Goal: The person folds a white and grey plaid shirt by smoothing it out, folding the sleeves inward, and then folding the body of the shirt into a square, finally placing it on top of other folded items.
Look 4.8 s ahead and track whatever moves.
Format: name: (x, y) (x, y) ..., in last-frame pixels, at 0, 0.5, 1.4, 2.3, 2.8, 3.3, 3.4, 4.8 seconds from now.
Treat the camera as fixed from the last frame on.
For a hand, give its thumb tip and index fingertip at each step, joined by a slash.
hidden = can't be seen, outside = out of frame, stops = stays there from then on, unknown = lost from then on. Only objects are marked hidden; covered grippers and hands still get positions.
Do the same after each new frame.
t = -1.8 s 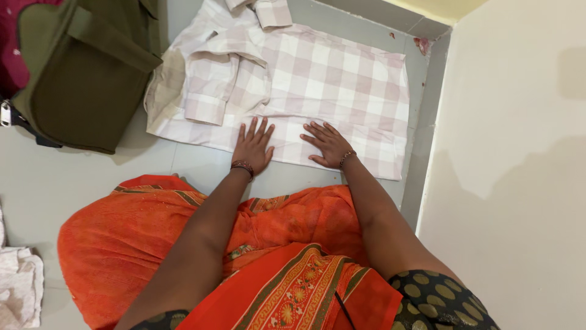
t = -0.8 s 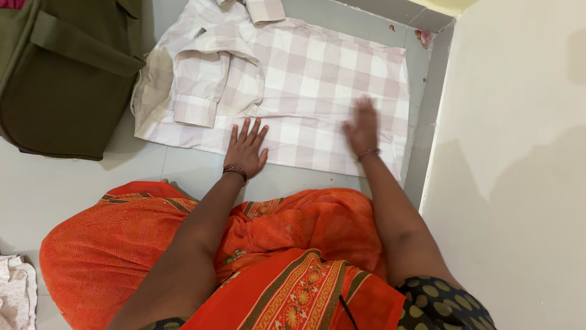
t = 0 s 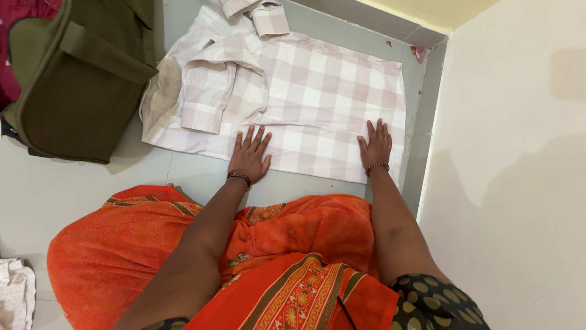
white and grey plaid shirt: (275, 99) (277, 98) (278, 111) (270, 107) (276, 105) (284, 101) (284, 100) (280, 97)
left hand: (269, 156)/(268, 133) (243, 124)/(236, 111) (300, 180)/(302, 168) (176, 146)/(171, 138) (163, 138)/(168, 132) (166, 143)/(169, 134) (169, 144)/(168, 132) (153, 137)/(146, 133)
right hand: (359, 137)/(370, 122) (328, 147)/(334, 134) (292, 179)/(303, 158) (376, 150)/(399, 149) (388, 157)/(394, 149) (396, 168)/(401, 159) (395, 167)/(400, 159) (393, 161)/(401, 161)

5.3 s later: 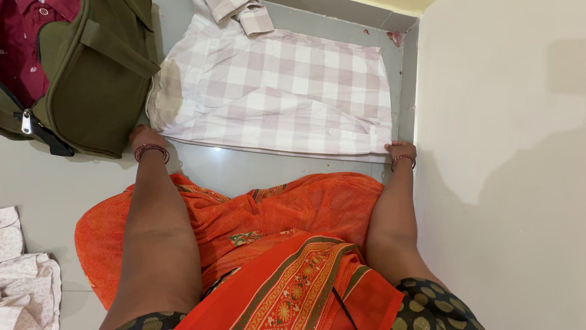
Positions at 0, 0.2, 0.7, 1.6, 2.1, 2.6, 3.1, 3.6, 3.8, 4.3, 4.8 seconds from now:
left hand: (158, 137)/(151, 136) (159, 137)/(149, 135) (258, 140)/(253, 120) (228, 133)/(215, 116) (244, 123)/(229, 105) (282, 131)/(281, 110) stops
right hand: (383, 145)/(390, 144) (384, 148)/(388, 147) (339, 144)/(346, 139) (338, 141)/(347, 140) (338, 141)/(346, 141) (337, 142)/(345, 143) (291, 136)/(293, 114) (324, 132)/(329, 113) (336, 134)/(344, 114) (313, 132)/(320, 110) (302, 137)/(305, 114)

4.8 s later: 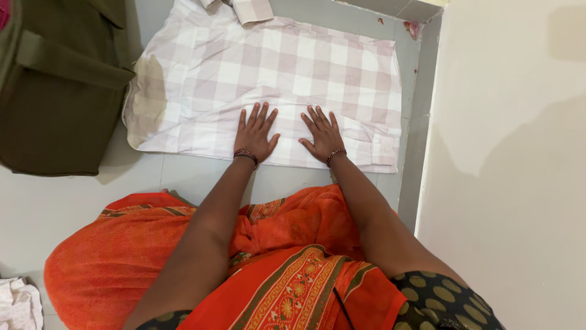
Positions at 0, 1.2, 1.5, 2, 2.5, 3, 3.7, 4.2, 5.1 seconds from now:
left hand: (277, 135)/(275, 109) (183, 118)/(164, 97) (166, 117)/(155, 96) (274, 129)/(268, 102) (271, 133)/(265, 107) (272, 134)/(266, 107) (272, 132)/(266, 105) (272, 132)/(266, 106) (196, 122)/(177, 103)
right hand: (299, 140)/(303, 115) (300, 142)/(304, 118) (301, 142)/(304, 118) (301, 142)/(304, 118) (303, 140)/(306, 118) (345, 120)/(356, 102) (291, 119)/(295, 99) (285, 122)/(289, 101) (287, 122)/(290, 102)

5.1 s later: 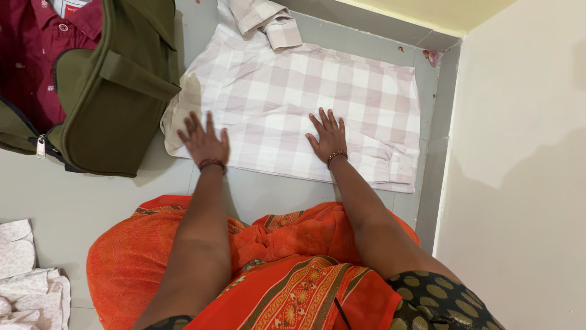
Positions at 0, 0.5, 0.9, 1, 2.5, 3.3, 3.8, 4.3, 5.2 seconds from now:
left hand: (223, 129)/(207, 111) (271, 126)/(265, 106) (277, 131)/(274, 110) (277, 131)/(273, 110) (277, 131)/(274, 109) (275, 132)/(272, 109) (272, 140)/(267, 118) (253, 155)/(244, 130) (259, 180)/(257, 158)
right hand: (307, 134)/(311, 115) (307, 133)/(310, 114) (312, 126)/(323, 107) (318, 123)/(330, 104) (350, 91)/(361, 70) (350, 115)/(363, 98) (358, 161)/(371, 132) (362, 165)/(372, 145) (295, 51)/(297, 57)

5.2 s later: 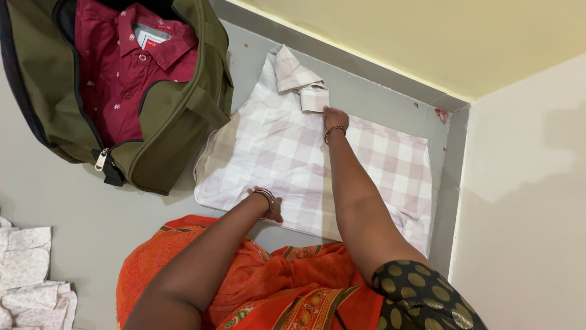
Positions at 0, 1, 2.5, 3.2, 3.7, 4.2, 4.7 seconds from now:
white and grey plaid shirt: (313, 167) (311, 171) (305, 170) (308, 185) (305, 189) (300, 188) (299, 191)
left hand: (280, 223)/(278, 200) (273, 145)/(267, 144) (248, 123)/(248, 121) (225, 162)/(226, 159) (229, 203)/(228, 203) (248, 241)/(242, 235) (234, 173)/(218, 161)
right hand: (325, 108)/(326, 113) (287, 159)/(288, 157) (420, 144)/(420, 142) (413, 206)/(413, 203) (410, 220)/(410, 216) (408, 221)/(404, 220) (412, 202)/(428, 203)

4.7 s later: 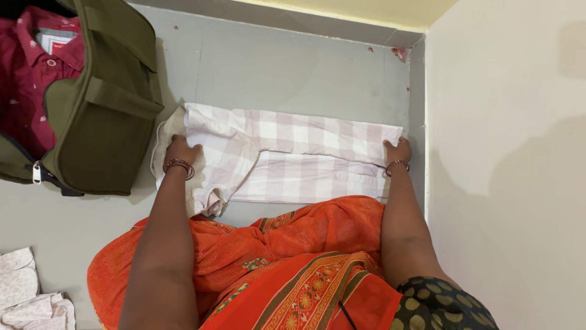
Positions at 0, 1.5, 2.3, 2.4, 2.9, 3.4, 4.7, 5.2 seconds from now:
left hand: (200, 147)/(182, 139) (183, 114)/(184, 103) (249, 152)/(252, 144) (246, 151)/(251, 144) (254, 160)/(252, 147) (222, 132)/(210, 118) (190, 122)/(177, 104) (239, 130)/(225, 118)
right hand: (383, 139)/(400, 136) (388, 133)/(390, 131) (378, 145)/(377, 140) (380, 144)/(379, 139) (382, 147)/(388, 138) (321, 144)/(320, 128) (324, 142)/(322, 127) (326, 141)/(324, 127)

